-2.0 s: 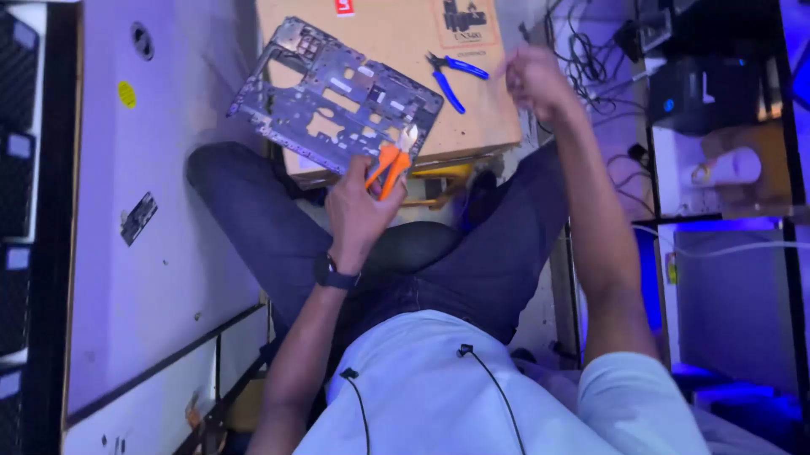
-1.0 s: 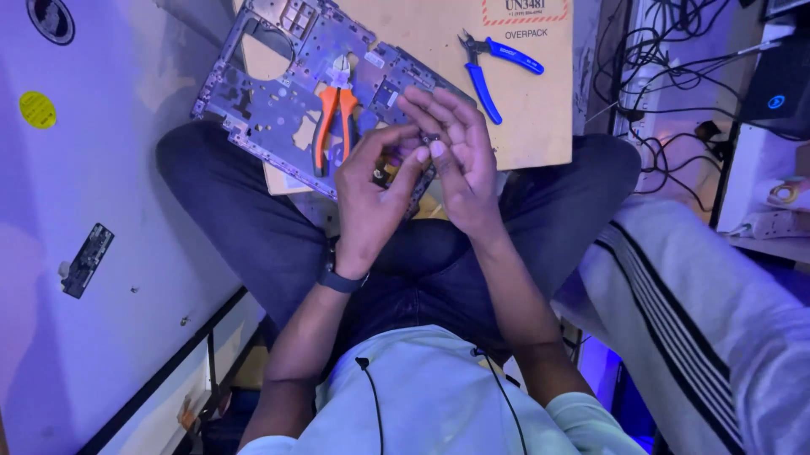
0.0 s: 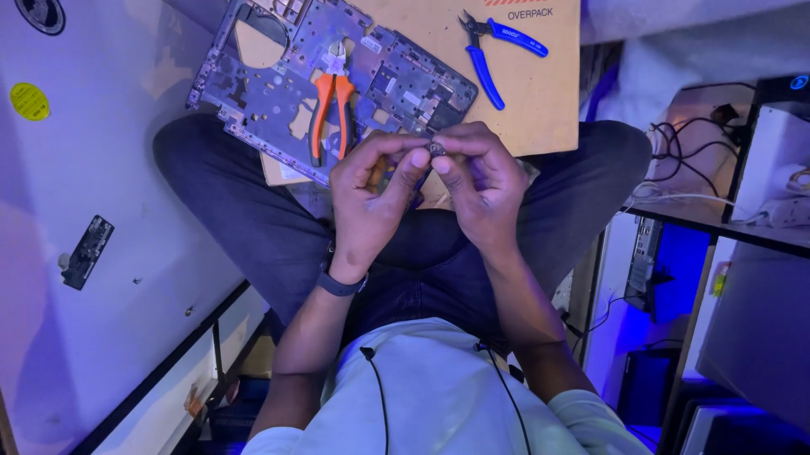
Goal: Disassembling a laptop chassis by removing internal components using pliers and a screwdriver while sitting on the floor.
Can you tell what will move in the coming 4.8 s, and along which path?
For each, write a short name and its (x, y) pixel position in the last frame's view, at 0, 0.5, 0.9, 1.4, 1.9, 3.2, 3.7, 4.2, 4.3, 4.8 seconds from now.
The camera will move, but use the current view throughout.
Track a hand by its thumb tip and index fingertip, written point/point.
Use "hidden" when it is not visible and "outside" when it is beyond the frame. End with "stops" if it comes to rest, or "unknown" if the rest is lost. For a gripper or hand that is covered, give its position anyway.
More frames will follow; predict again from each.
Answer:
blue-handled flush cutters: (489, 43) (489, 43) (489, 43) (489, 43) (489, 43) (468, 158) (474, 156) (466, 163) stops
small chassis fragment with metal insert: (434, 149) (443, 153) (436, 155) (428, 149) (408, 138) (435, 112) (435, 116) (439, 132) stops
left hand: (428, 158)/(427, 148) (421, 154)/(422, 138) (418, 152)/(424, 141) (422, 159)/(419, 144) (404, 145)/(400, 126) (426, 120)/(423, 101) (425, 119)/(426, 103) (424, 129)/(429, 120) (429, 130)/(430, 122) (431, 131)/(431, 121)
right hand: (438, 157)/(441, 140) (462, 151)/(441, 156) (451, 148)/(439, 164) (437, 154)/(432, 135) (451, 120)/(445, 106) (457, 169)/(461, 171) (460, 163)/(472, 171) (448, 160)/(458, 163) (448, 159)/(458, 162) (448, 162)/(456, 129)

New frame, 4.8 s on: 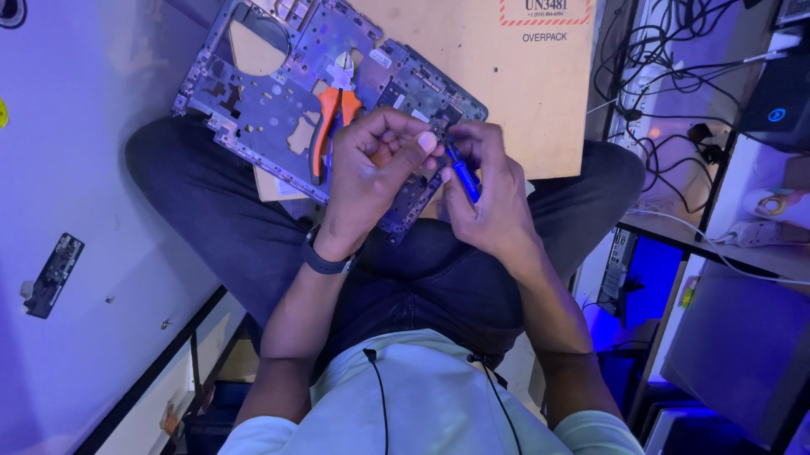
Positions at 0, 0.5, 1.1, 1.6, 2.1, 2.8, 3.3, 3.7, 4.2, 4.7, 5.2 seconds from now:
blue-handled flush cutters: (461, 171) (463, 160) (464, 166) (452, 166) (449, 168) (455, 165) (455, 164) (453, 165) (453, 166) (442, 161) (452, 160)
small chassis fragment with metal insert: (439, 139) (437, 137) (423, 127) (425, 123) (426, 127) (426, 124) (432, 130) (430, 132) (429, 132) (420, 133) (424, 139)
left hand: (431, 141)/(430, 129) (425, 136)/(426, 128) (409, 126)/(420, 117) (412, 131)/(415, 119) (416, 135)/(416, 122) (412, 128)/(412, 114) (422, 136)/(418, 119) (425, 140)/(424, 124) (421, 140)/(422, 130) (411, 131)/(410, 125) (414, 127)/(412, 119)
right hand: (445, 172)/(454, 139) (440, 149)/(449, 154) (441, 165)/(445, 139) (436, 173)/(436, 156) (433, 174)/(431, 171) (438, 169)/(430, 141) (436, 164)/(434, 135) (437, 168)/(429, 143) (437, 164)/(431, 144) (427, 172)/(437, 164) (439, 166)/(443, 180)

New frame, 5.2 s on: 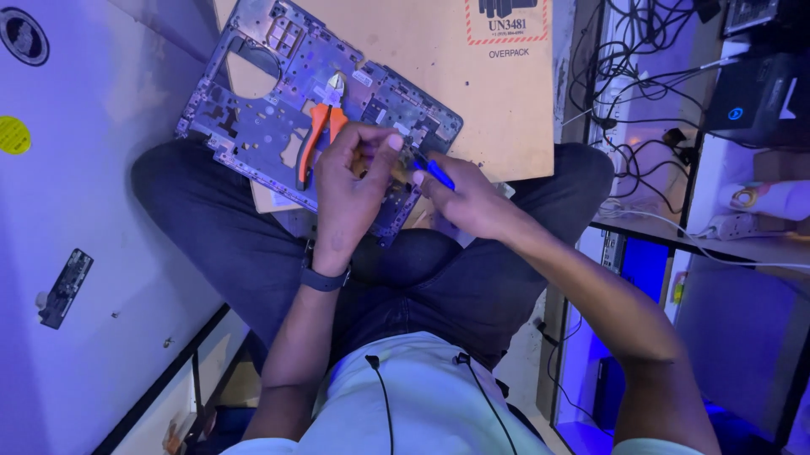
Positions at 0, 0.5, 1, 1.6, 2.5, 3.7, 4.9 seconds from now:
blue-handled flush cutters: (433, 171) (433, 174) (429, 173) (419, 171) (439, 169) (432, 199) (477, 200)
left hand: (395, 141)/(393, 134) (410, 154)/(404, 163) (396, 152)/(405, 173) (386, 151)/(393, 167) (385, 152)/(409, 129) (393, 170)/(397, 156) (388, 158)/(384, 146)
right hand: (422, 177)/(427, 190) (424, 182)/(428, 187) (430, 188)/(438, 184) (418, 184)/(424, 185) (436, 180)/(446, 165) (431, 211)/(451, 177) (466, 215)/(483, 186)

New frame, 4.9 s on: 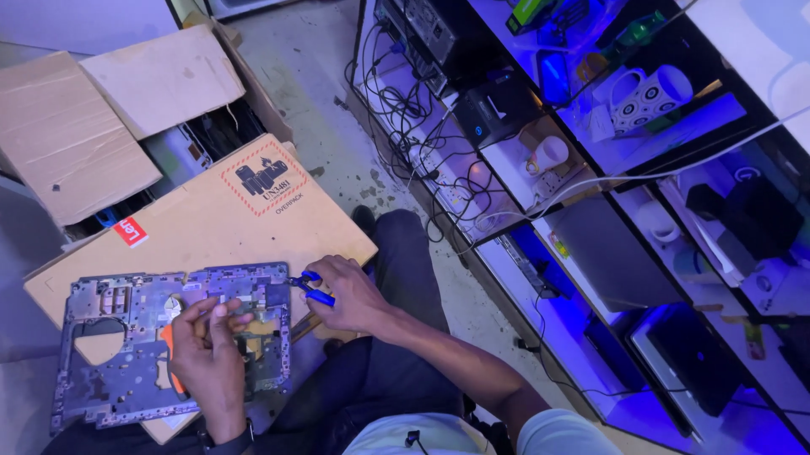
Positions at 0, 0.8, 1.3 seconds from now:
blue-handled flush cutters: (313, 287) (320, 298) (315, 308)
left hand: (219, 310)/(212, 305) (223, 326)/(235, 301) (247, 313)/(245, 301)

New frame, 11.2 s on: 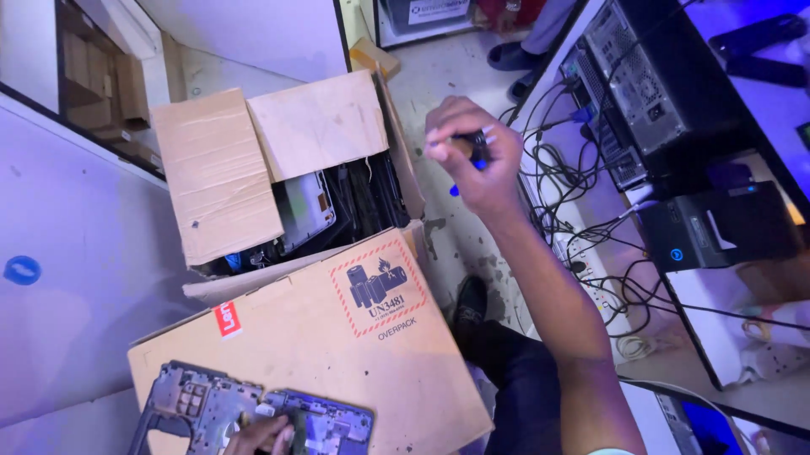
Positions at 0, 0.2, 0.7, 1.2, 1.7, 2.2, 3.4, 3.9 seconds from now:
blue-handled flush cutters: (475, 152) (499, 230) (520, 435) (526, 444) (507, 418) (350, 338) (324, 323) (329, 320)
left hand: (288, 430)/(280, 424) (291, 410)/(284, 401) (285, 416)/(278, 403) (276, 417)/(268, 406) (273, 417)/(266, 404) (267, 418)/(267, 407) (245, 423)/(236, 423) (239, 421)/(235, 423)
right hand: (426, 152)/(436, 143) (432, 217)/(444, 210) (464, 388)/(472, 381) (474, 373)/(489, 389) (455, 369)/(458, 376) (338, 348)/(339, 336) (279, 376)/(279, 365) (278, 371)/(276, 356)

